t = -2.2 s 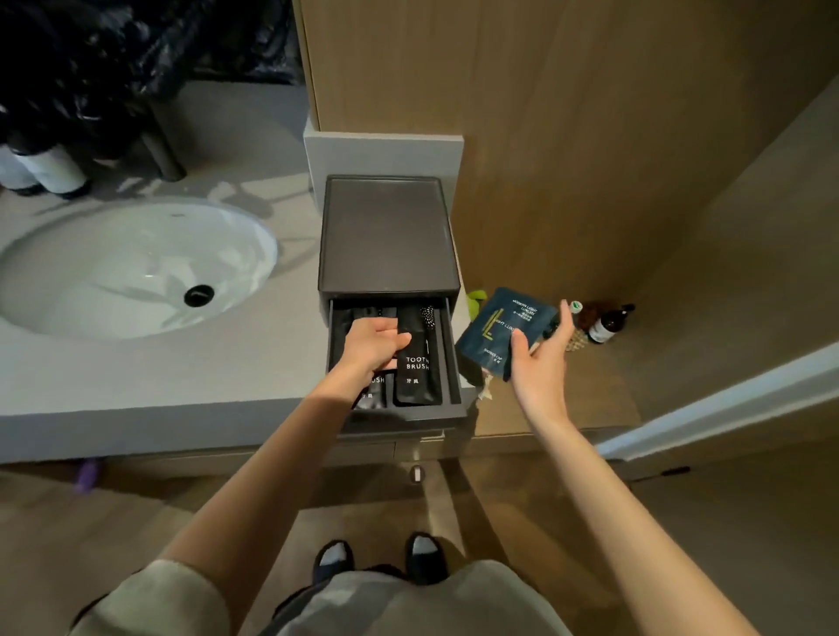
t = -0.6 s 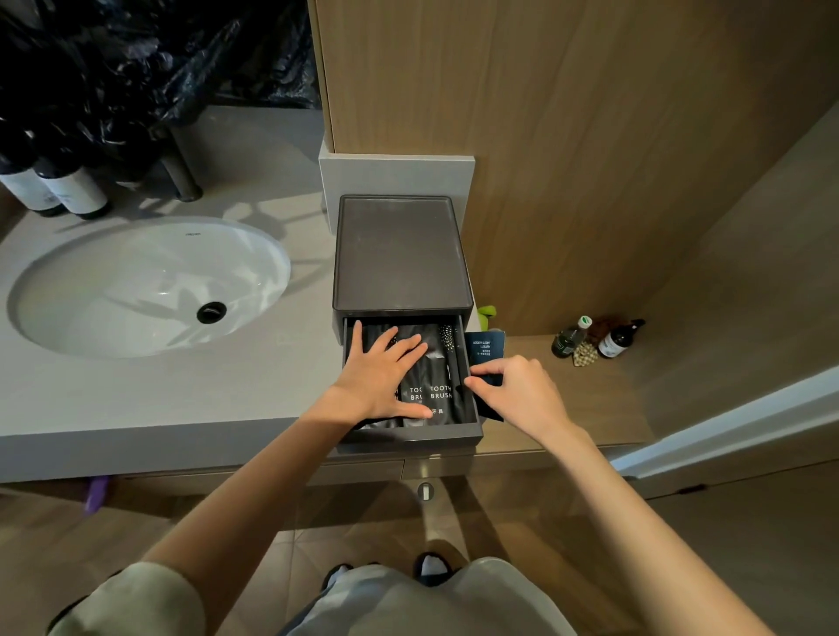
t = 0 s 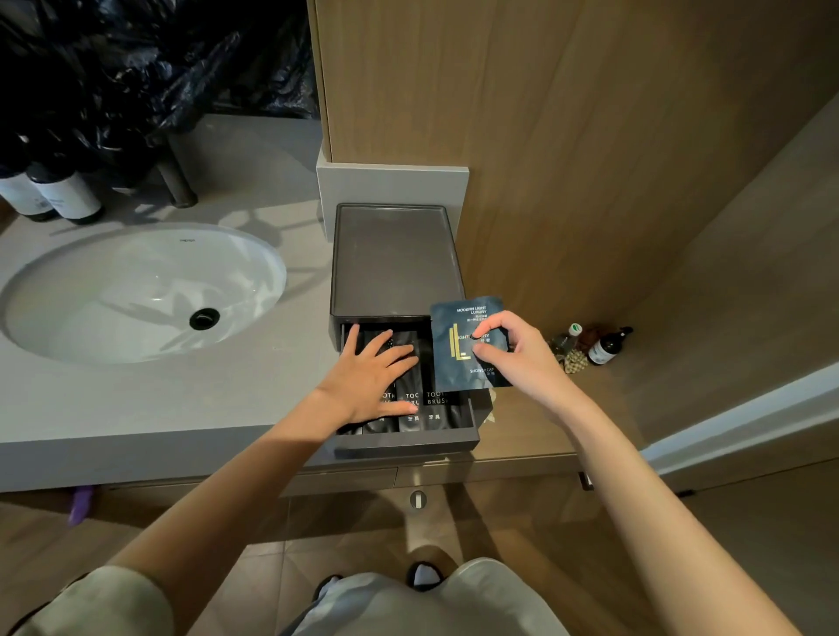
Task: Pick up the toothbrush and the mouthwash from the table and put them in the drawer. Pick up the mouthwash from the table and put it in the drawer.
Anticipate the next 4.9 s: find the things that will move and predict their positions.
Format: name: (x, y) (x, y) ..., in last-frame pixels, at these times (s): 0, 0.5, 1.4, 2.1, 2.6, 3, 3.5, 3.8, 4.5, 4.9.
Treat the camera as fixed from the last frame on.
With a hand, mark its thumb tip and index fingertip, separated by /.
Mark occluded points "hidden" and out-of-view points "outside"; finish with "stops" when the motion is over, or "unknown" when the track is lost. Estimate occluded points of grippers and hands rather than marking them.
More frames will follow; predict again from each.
square teal sachet: (468, 345) (400, 368) (418, 366) (412, 382) (427, 395) (431, 393) (422, 393) (422, 393) hidden hidden
left hand: (419, 408)/(416, 352) (369, 354)/(364, 325) (379, 358)/(378, 348) (408, 343)/(413, 341) (416, 372)/(413, 346) (411, 422)/(417, 364) (323, 399)/(324, 357) outside outside outside
right hand: (476, 346)/(473, 338) (408, 373)/(424, 333) (435, 332)/(429, 320) (460, 388)/(463, 363) (462, 390)/(463, 361) (466, 391)/(463, 356) (417, 365)/(412, 330) (152, 436)/(143, 407) outside outside

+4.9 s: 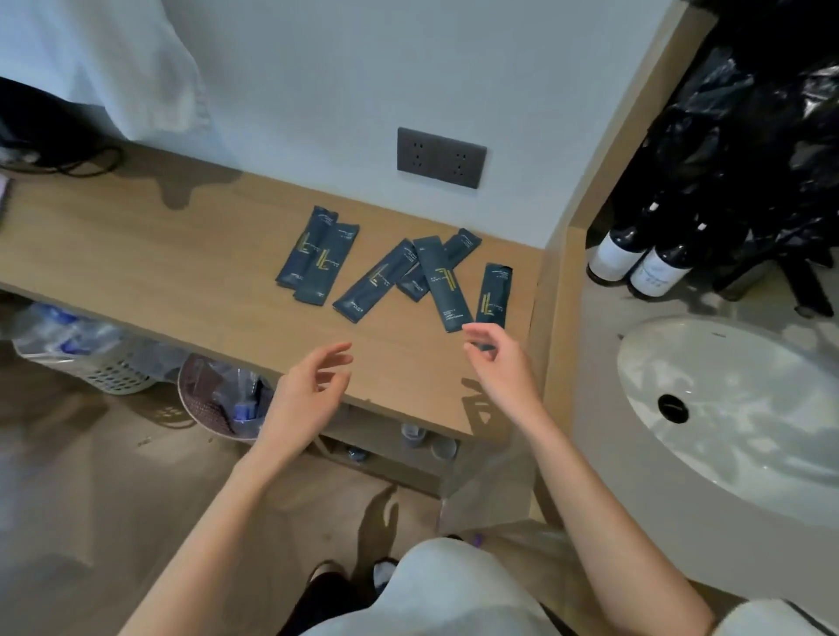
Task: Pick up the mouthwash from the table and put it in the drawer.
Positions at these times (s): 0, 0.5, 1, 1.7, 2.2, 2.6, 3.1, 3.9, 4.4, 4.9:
long teal packet: (443, 283) (437, 273) (443, 278) (422, 254) (390, 243) (398, 250) (401, 245) (414, 263) (403, 387) outside
long teal packet: (326, 264) (326, 264) (326, 264) (326, 264) (326, 264) (328, 261) (327, 259) (328, 253) (318, 342) (509, 590)
long teal packet: (376, 279) (375, 272) (385, 285) (367, 260) (377, 263) (390, 267) (392, 262) (397, 284) (371, 407) outside
long teal packet: (305, 247) (305, 247) (305, 247) (305, 247) (305, 247) (308, 238) (303, 239) (314, 241) (296, 324) (507, 557)
left hand: (348, 369)/(351, 339) (353, 291)/(350, 275) (371, 299)/(364, 272) (353, 268)/(353, 270) (358, 259)/(365, 265) (326, 265)/(306, 246) (330, 268)/(313, 261) (319, 261)/(313, 265) (291, 361)/(291, 354) (460, 609)/(478, 581)
right hand: (467, 342)/(463, 324) (440, 303)/(456, 291) (437, 310)/(462, 290) (409, 267)/(410, 269) (380, 256)/(394, 255) (391, 264)/(404, 253) (395, 259)/(407, 248) (409, 283)/(421, 265) (383, 420)/(405, 399) outside

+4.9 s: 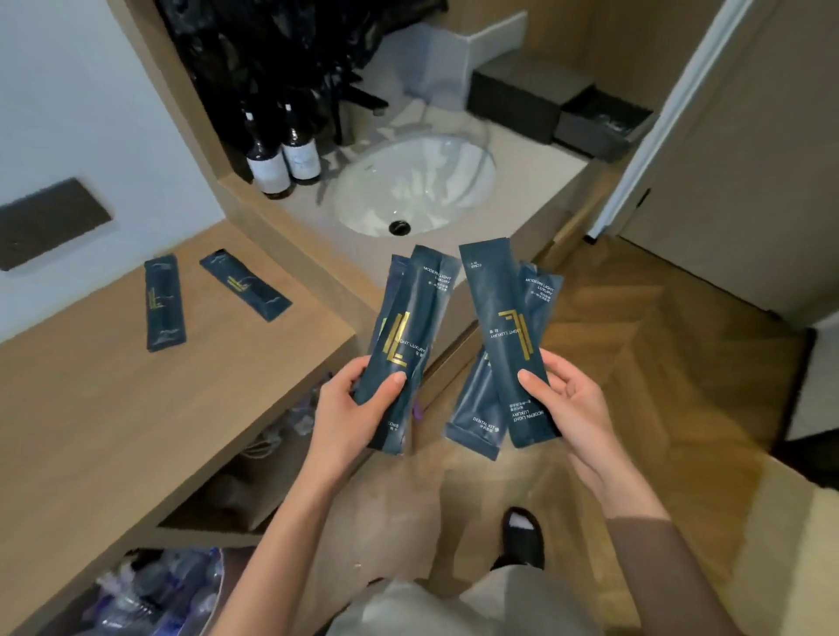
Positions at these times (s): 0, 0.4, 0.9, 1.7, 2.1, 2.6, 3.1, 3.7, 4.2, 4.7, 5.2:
long teal packet: (509, 341) (722, 263) (753, 153) (659, 25) (604, 35) (582, 33) outside (678, 44) (678, 33) (661, 16) (678, 35)
long teal packet: (413, 346) (614, 254) (660, 144) (574, 68) (552, 73) (533, 77) (556, 41) (597, 64) (615, 55) (596, 41) (581, 80)
long teal packet: (496, 372) (735, 278) (767, 156) (683, 16) (628, 28) (604, 29) outside stops
long teal packet: (389, 328) (607, 236) (657, 126) (578, 51) (560, 52) (541, 57) (593, 30) stops
left hand: (402, 373)/(396, 357) (603, 276)/(599, 266) (652, 162)/(646, 157) (577, 76)/(567, 81) (553, 80)/(548, 80) (538, 80)/(522, 93) (554, 54)/(557, 61) (591, 75)/(586, 77) (624, 81)/(612, 77) (613, 69)/(602, 67) (584, 91)/(580, 92)
right hand: (519, 373)/(523, 345) (709, 298)/(713, 276) (741, 187)/(741, 173) (641, 66)/(634, 59) (582, 68)/(570, 67) (559, 61)/(552, 63) (599, 28)/(593, 26) (639, 70)/(636, 70) (626, 50)/(619, 42) (621, 57)/(612, 62) (640, 64)/(627, 72)

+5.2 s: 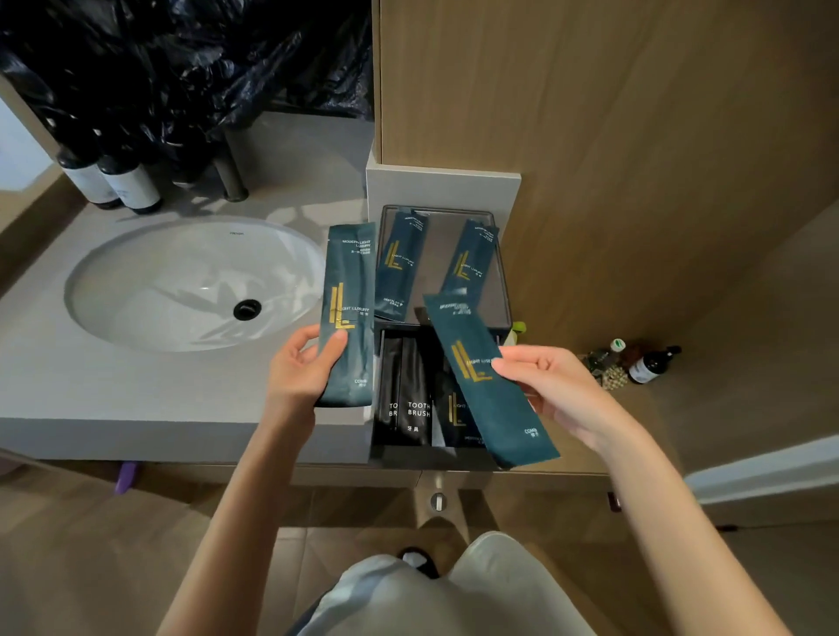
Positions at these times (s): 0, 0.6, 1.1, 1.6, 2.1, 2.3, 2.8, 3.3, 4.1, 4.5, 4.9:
long teal packet: (489, 378) (416, 388) (403, 386) (401, 386) (391, 382) stops
long teal packet: (347, 315) (319, 321) (322, 324) (334, 325) (371, 329) (422, 345) (458, 437) (428, 391) (417, 386) stops
left hand: (343, 333)/(343, 329) (315, 340)/(316, 332) (316, 345)/(316, 337) (330, 345)/(331, 338) (361, 353)/(361, 347) (403, 369)/(404, 363) (367, 366)/(368, 354) (386, 390)/(379, 362) (383, 393)/(381, 363) (371, 347)/(359, 328) (390, 282)/(358, 276)
right hand: (490, 365)/(477, 360) (441, 378)/(420, 371) (415, 374)/(423, 340) (411, 428)/(408, 357) (419, 346)/(414, 322) (437, 328)/(457, 296) (456, 403)/(452, 378) (438, 355)/(447, 343) (437, 388)/(434, 368) (426, 419)/(413, 370) (463, 324)/(463, 305)

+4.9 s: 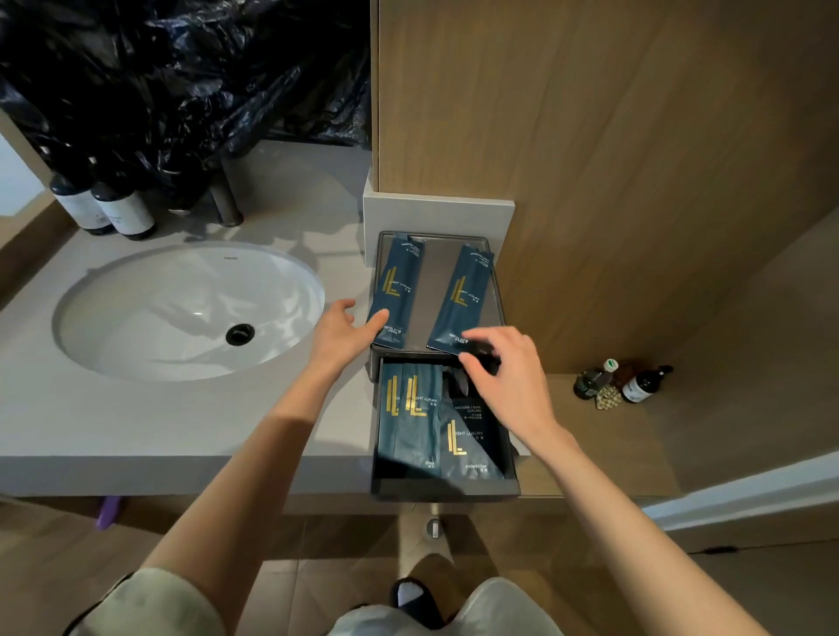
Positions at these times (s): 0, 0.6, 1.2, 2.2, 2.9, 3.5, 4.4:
long teal packet: (461, 299) (466, 281) (481, 298) (466, 430) (450, 418) (441, 417) (446, 387)
long teal packet: (396, 290) (400, 267) (390, 267) (369, 370) (353, 373) (337, 374) (339, 367)
left hand: (388, 310)/(355, 304) (402, 319)/(371, 277) (368, 294)/(359, 297) (343, 372)/(343, 372) (341, 379)/(342, 381) (334, 381)/(337, 380) (335, 376)/(335, 378)
right hand: (463, 353)/(462, 333) (440, 319)/(474, 278) (484, 314)/(498, 290) (478, 437)/(474, 407) (472, 430)/(460, 401) (439, 433)/(442, 392) (389, 443)/(394, 383)

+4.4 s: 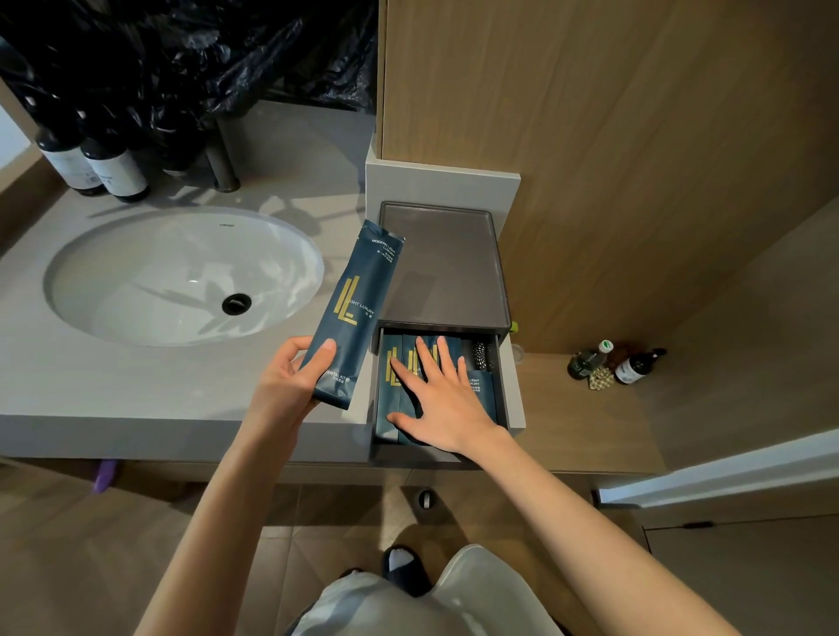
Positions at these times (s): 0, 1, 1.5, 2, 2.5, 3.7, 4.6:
long teal packet: (353, 313) (463, 358) (457, 435) (482, 399) (489, 391) (491, 388) (266, 438)
left hand: (336, 341)/(337, 344) (441, 400)/(430, 406) (439, 430)/(442, 434) (463, 395)/(440, 387) (476, 376)/(459, 352) (468, 391)/(472, 340) outside
right hand: (388, 411)/(394, 354) (487, 343)/(494, 322) (514, 369)/(514, 360) (520, 387)/(508, 378) (518, 388)/(507, 377) (506, 373)/(501, 350) (25, 444)/outside

